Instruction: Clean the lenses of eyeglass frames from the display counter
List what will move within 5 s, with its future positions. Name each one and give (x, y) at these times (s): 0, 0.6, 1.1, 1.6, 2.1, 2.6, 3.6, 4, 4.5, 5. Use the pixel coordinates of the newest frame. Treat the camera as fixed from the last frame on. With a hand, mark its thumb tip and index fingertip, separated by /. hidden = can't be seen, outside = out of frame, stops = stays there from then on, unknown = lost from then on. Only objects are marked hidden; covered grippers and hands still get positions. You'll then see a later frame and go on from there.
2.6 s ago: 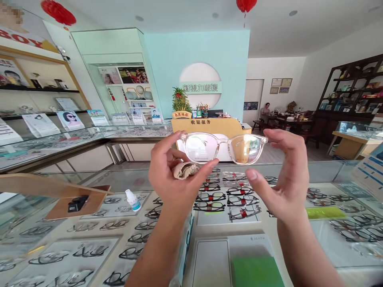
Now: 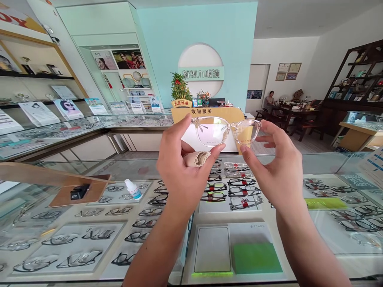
beige cleaning cloth: (197, 159) (194, 148) (201, 152) (204, 157) (202, 151) (205, 155) (195, 144) (195, 146) (202, 149) (204, 154)
left hand: (219, 147)/(190, 117) (217, 141)/(198, 117) (226, 142)/(195, 118) (226, 145)/(194, 120) (224, 142)/(197, 120) (227, 145)/(196, 120) (217, 138)/(197, 118) (217, 138)/(194, 117) (223, 141)/(201, 121) (227, 144)/(198, 119)
right hand: (244, 148)/(255, 125) (247, 151)/(270, 117) (248, 147)/(268, 115) (244, 147)/(264, 117) (248, 147)/(267, 116) (253, 141)/(261, 115) (252, 144)/(259, 112) (253, 141)/(258, 113) (263, 135)/(261, 117) (280, 129)/(266, 122)

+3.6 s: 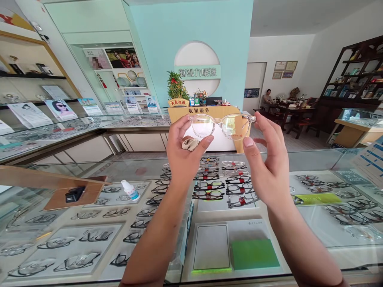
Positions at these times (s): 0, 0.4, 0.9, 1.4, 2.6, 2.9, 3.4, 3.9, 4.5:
clear-framed eyeglasses: (220, 125) (218, 125) (225, 128) (229, 130) (228, 131) (226, 133) (227, 131) (231, 134) (237, 132)
beige cleaning cloth: (190, 143) (190, 145) (197, 148) (199, 153) (193, 153) (189, 154) (194, 155) (198, 155) (220, 182)
left hand: (212, 137)/(192, 117) (212, 137)/(189, 117) (218, 140)/(195, 120) (222, 143)/(192, 118) (222, 147)/(191, 118) (222, 147)/(190, 124) (225, 148)/(193, 128) (228, 147)/(201, 130) (218, 130)/(232, 142)
right hand: (245, 143)/(251, 111) (247, 140)/(251, 112) (256, 133)/(255, 115) (272, 127)/(259, 120) (268, 125)/(255, 123) (267, 126)/(253, 125) (234, 138)/(231, 148) (226, 149)/(223, 142) (236, 147)/(236, 142)

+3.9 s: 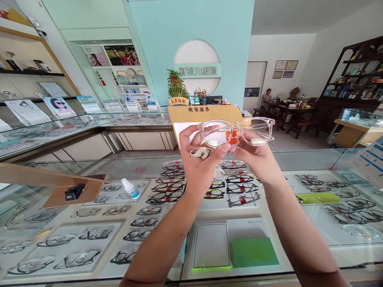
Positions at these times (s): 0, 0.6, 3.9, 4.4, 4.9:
clear-framed eyeglasses: (236, 132) (240, 130) (283, 189) stops
gray-framed eyeglasses with red tag: (243, 199) (243, 199) (243, 199) (243, 199) (250, 201)
beige cleaning cloth: (200, 154) (222, 181) hidden hidden hidden
left hand: (231, 146)/(203, 128) (220, 129)/(233, 141) unknown
right hand: (228, 148)/(225, 141) (238, 146)/(239, 141) unknown

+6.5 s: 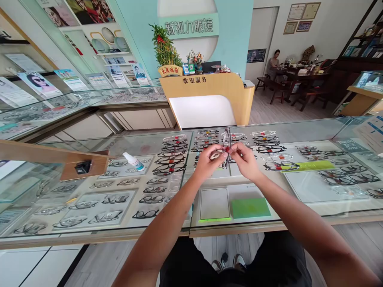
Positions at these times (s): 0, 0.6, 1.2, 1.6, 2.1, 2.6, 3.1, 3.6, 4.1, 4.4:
gray-framed eyeglasses with red tag: (227, 147) (228, 145) (232, 144) (232, 144) (232, 144) (226, 140) (221, 137) (231, 143) (240, 136) (243, 134)
beige cleaning cloth: (215, 155) (217, 156) (219, 156) (222, 157) (223, 157) (217, 153) (216, 153) (218, 155) (206, 168) (202, 175)
left hand: (228, 154)/(225, 151) (229, 156)/(226, 149) (229, 156)/(228, 150) (232, 158)/(229, 152) (233, 159)/(229, 152) (229, 153)/(224, 147) (227, 152)/(221, 145) (234, 160)/(223, 148) (209, 150)/(206, 144) (174, 139)/(164, 130)
right hand: (230, 150)/(233, 156) (233, 148)/(234, 153) (249, 136)/(251, 130) (235, 143)/(247, 131) (233, 146)/(245, 127) (243, 147)/(242, 129) (235, 148)/(232, 140) (228, 150)/(225, 149) (234, 144)/(232, 143) (235, 142)/(233, 142)

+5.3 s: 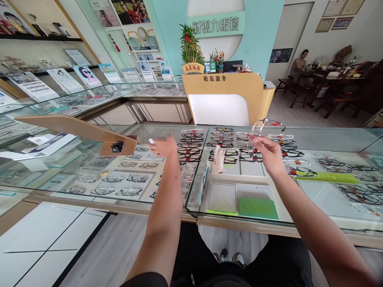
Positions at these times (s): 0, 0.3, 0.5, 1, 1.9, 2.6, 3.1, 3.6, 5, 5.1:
gray-framed eyeglasses with red tag: (257, 136) (259, 133) (259, 132) (256, 132) (243, 142) (247, 140) (251, 139) stops
small white spray bottle with blue label: (157, 147) (154, 133) (177, 123) (228, 135) (226, 146) (230, 148) (192, 127) (157, 144) (164, 146) (164, 146)
left hand: (170, 136)/(159, 137) (172, 132)/(153, 123) (188, 127)/(176, 112) (232, 138)/(229, 129) (230, 136)/(227, 152) (237, 147)/(229, 156) (195, 127)/(194, 128) (169, 128)/(166, 129) (223, 150)/(219, 152) (222, 150)/(219, 153)
right hand: (253, 140)/(250, 140) (254, 140)/(251, 139) (254, 139)/(251, 140) (252, 139)/(249, 141) (242, 149)/(236, 153) (252, 141)/(244, 143) (256, 139)/(247, 140) stops

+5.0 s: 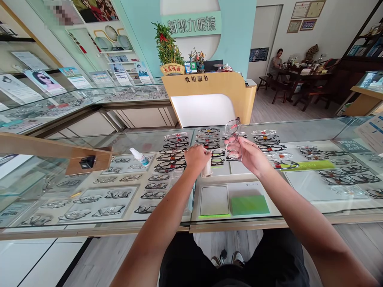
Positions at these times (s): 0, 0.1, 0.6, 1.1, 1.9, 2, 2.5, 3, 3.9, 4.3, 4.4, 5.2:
beige cleaning cloth: (206, 166) (207, 166) (204, 161) (216, 149) (222, 154) (222, 154) (218, 153) (222, 152) (227, 155) (224, 157) (224, 158) (226, 155)
left hand: (210, 152)/(205, 155) (209, 153)/(205, 156) (200, 148)/(199, 151) (206, 137)/(202, 143) (215, 144)/(215, 142) (215, 144)/(214, 143) (212, 141)/(205, 149) (221, 145)/(212, 153) (227, 150)/(227, 155) (231, 154)/(225, 148) (231, 155)/(230, 153) (236, 162)/(234, 156)
right hand: (238, 138)/(230, 140) (238, 139)/(230, 140) (238, 140)/(230, 141) (238, 140)/(233, 141) (238, 141)/(233, 143) (238, 141)/(233, 143) (236, 141)/(232, 143) (237, 141)/(232, 142) (235, 143)/(230, 143) (233, 145)/(227, 145) stops

